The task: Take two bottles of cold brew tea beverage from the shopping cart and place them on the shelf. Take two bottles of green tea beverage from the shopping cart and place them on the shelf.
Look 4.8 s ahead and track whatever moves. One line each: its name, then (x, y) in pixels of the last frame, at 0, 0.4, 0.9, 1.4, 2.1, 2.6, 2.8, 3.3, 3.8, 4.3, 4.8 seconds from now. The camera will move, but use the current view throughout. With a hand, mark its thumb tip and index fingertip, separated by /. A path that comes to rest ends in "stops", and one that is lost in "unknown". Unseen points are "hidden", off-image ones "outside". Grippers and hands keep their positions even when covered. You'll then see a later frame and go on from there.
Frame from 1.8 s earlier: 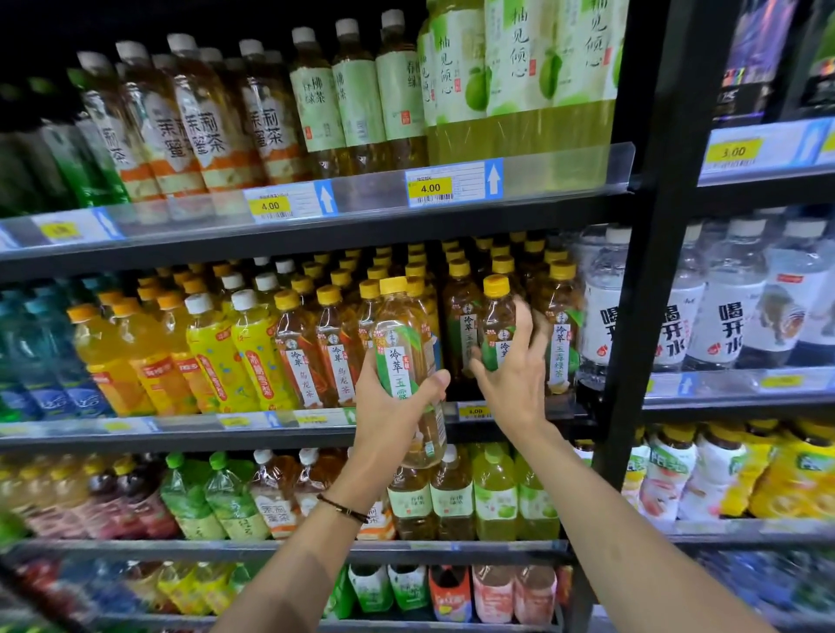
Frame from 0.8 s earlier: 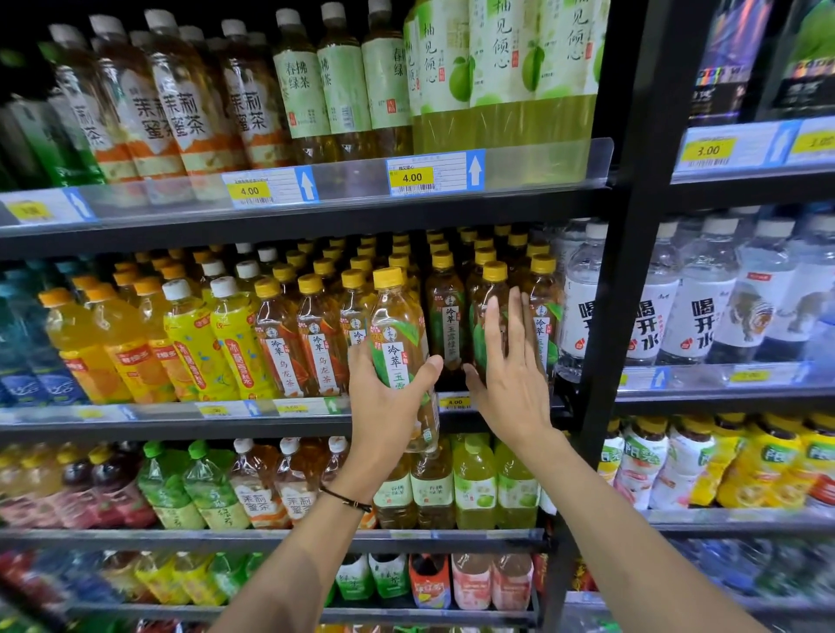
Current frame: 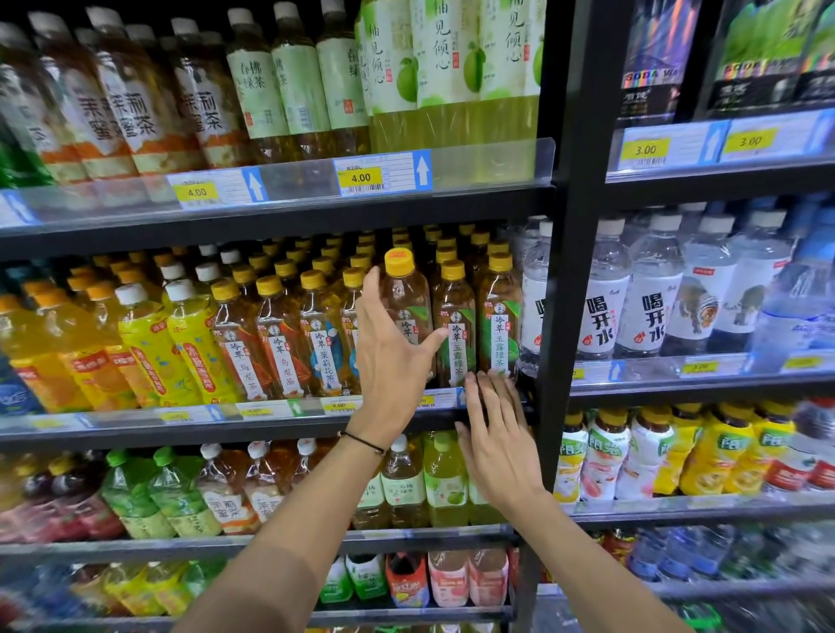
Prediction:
left hand: (448, 329)/(376, 269) (443, 351)/(389, 292) (445, 349)/(381, 294) (417, 382)/(386, 307) (405, 445)/(394, 418) outside outside outside outside outside outside
right hand: (463, 419)/(478, 376) (463, 420)/(477, 374) (463, 420)/(477, 375) (466, 421)/(477, 377) (467, 457)/(468, 400) outside outside outside outside outside outside

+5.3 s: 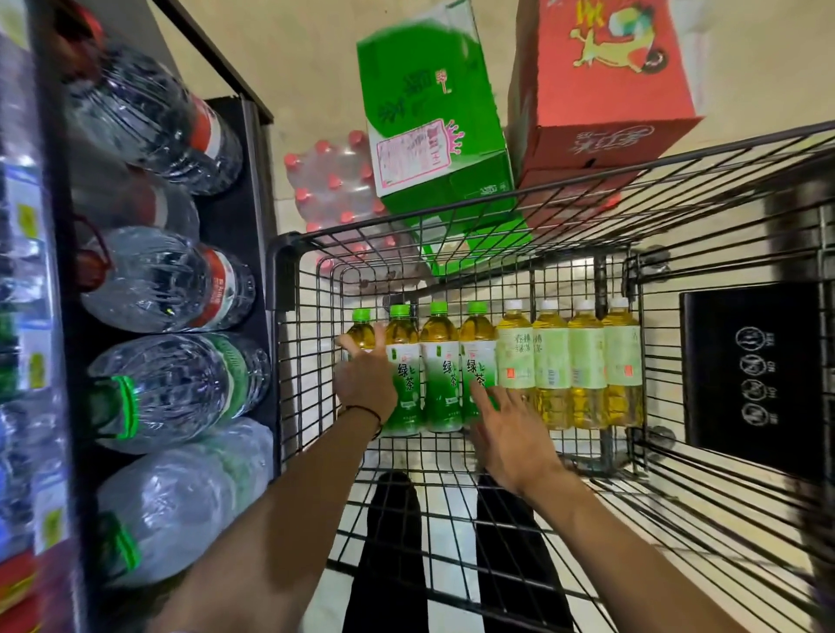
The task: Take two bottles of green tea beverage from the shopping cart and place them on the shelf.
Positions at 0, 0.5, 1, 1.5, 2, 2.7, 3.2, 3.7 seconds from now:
green-capped green tea bottle: (364, 369) (364, 376) (324, 375) (206, 410) (220, 414) (96, 469) outside hidden
green-capped green tea bottle: (403, 369) (403, 369) (403, 369) (400, 365) (392, 365) (344, 358) outside hidden
left hand: (369, 378)/(380, 320) (375, 413)/(377, 337) (361, 401)/(328, 298) (214, 416)/(184, 323) (232, 423)/(191, 331) (94, 524)/(2, 422) unknown
right hand: (471, 430)/(475, 371) (469, 433)/(471, 384) (413, 422)/(422, 379) (369, 380)/(422, 351) (357, 377)/(404, 350) (267, 403)/(329, 364) unknown

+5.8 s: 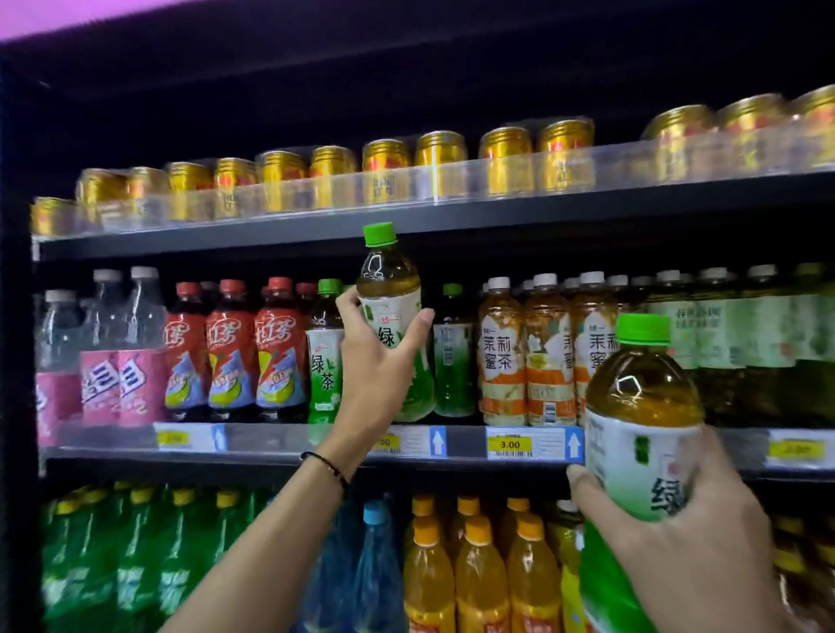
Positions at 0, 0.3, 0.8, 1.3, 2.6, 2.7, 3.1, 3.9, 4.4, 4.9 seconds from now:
green-capped green tea bottle: (394, 322) (401, 342) (394, 354) (391, 355) (413, 355) stops
green-capped green tea bottle: (642, 476) (561, 419) (523, 342) (504, 305) (494, 321) (490, 320) (472, 330) (457, 357) stops
left hand: (425, 312)/(381, 292) (430, 332)/(388, 309) (422, 339)/(366, 313) (421, 388)/(371, 368) (434, 385)/(400, 366) (433, 384)/(399, 367) (432, 374)/(395, 373) (396, 432)/(377, 445) (397, 431)/(378, 446) (397, 431)/(377, 440)
right hand: (575, 464)/(635, 428) (486, 426)/(542, 387) (465, 354)/(518, 329) (456, 316)/(505, 293) (446, 318)/(503, 299) (441, 318)/(500, 299) (432, 333)/(486, 307) (410, 346)/(491, 320) (419, 362)/(494, 330) (429, 398)/(474, 384)

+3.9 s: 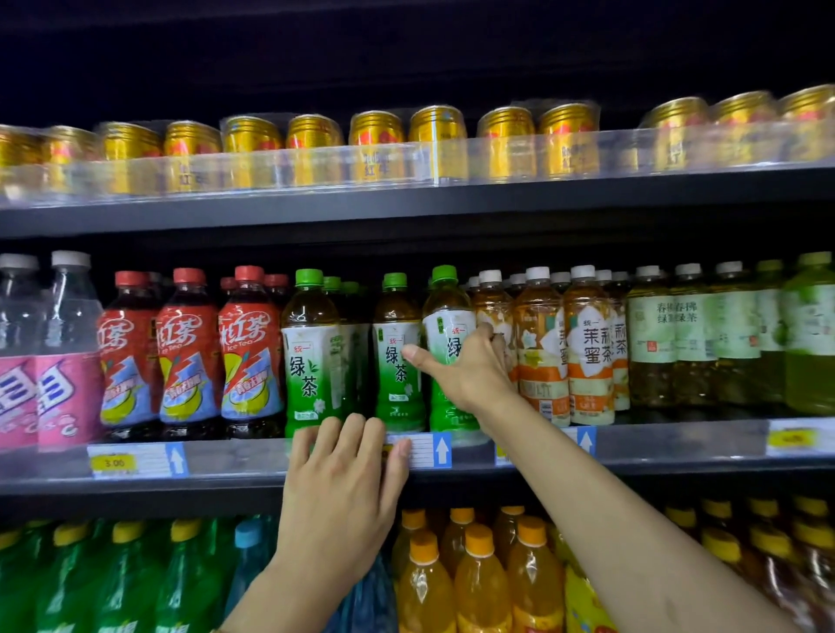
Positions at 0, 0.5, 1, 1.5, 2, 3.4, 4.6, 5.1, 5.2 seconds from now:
right hand: (402, 344)/(484, 315) (416, 361)/(489, 325) (425, 400)/(472, 383) (419, 393)/(460, 364) (443, 396)/(457, 367) unknown

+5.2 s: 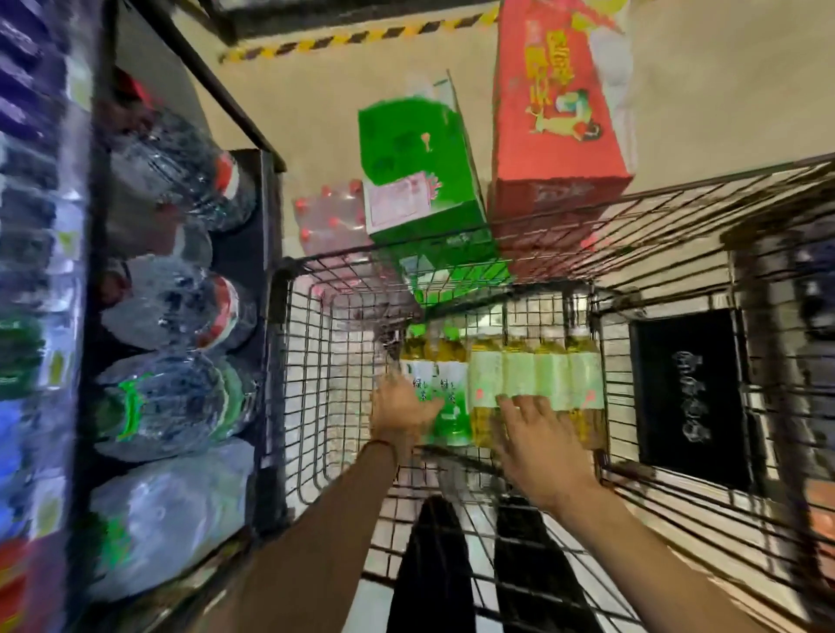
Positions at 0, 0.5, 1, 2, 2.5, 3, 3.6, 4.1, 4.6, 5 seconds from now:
green-capped green tea bottle: (416, 385) (414, 383) (354, 387) (328, 364) outside hidden hidden hidden hidden hidden
green-capped green tea bottle: (451, 388) (451, 388) (449, 382) (470, 331) hidden hidden hidden hidden hidden hidden
left hand: (443, 400)/(397, 370) (436, 393)/(409, 384) (375, 395)/(349, 386) (362, 386)/(307, 348) outside unknown
right hand: (491, 430)/(498, 394) (483, 437)/(489, 395) (427, 412)/(467, 384) (428, 364)/(482, 335) unknown

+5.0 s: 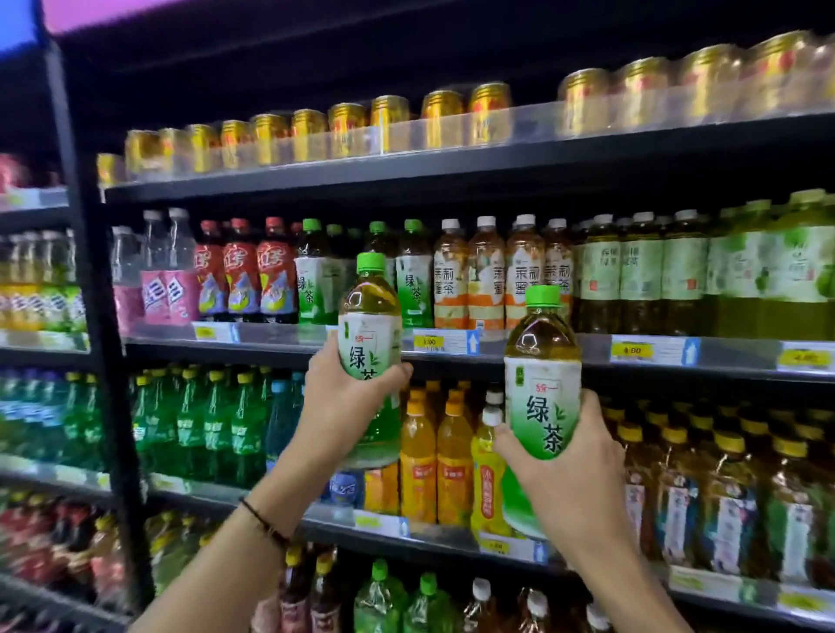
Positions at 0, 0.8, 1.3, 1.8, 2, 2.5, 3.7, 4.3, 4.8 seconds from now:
green-capped green tea bottle: (369, 362) (340, 243) (357, 257) (360, 276) stops
green-capped green tea bottle: (540, 411) (435, 307) (434, 312) (426, 309) (422, 310) (420, 303) (399, 243) (406, 280) (409, 282)
left hand: (407, 371)/(382, 349) (368, 256)/(338, 236) (379, 266)/(351, 251) (385, 286)/(359, 292) (386, 292)/(354, 301) (382, 311)/(346, 289) (344, 333)/(335, 336) stops
right hand: (489, 434)/(536, 413) (399, 329)/(440, 302) (396, 333)/(438, 304) (385, 330)/(433, 298) (383, 333)/(429, 299) (381, 325)/(424, 298) (372, 256)/(415, 239) (380, 298)/(425, 267) (387, 308)/(428, 271)

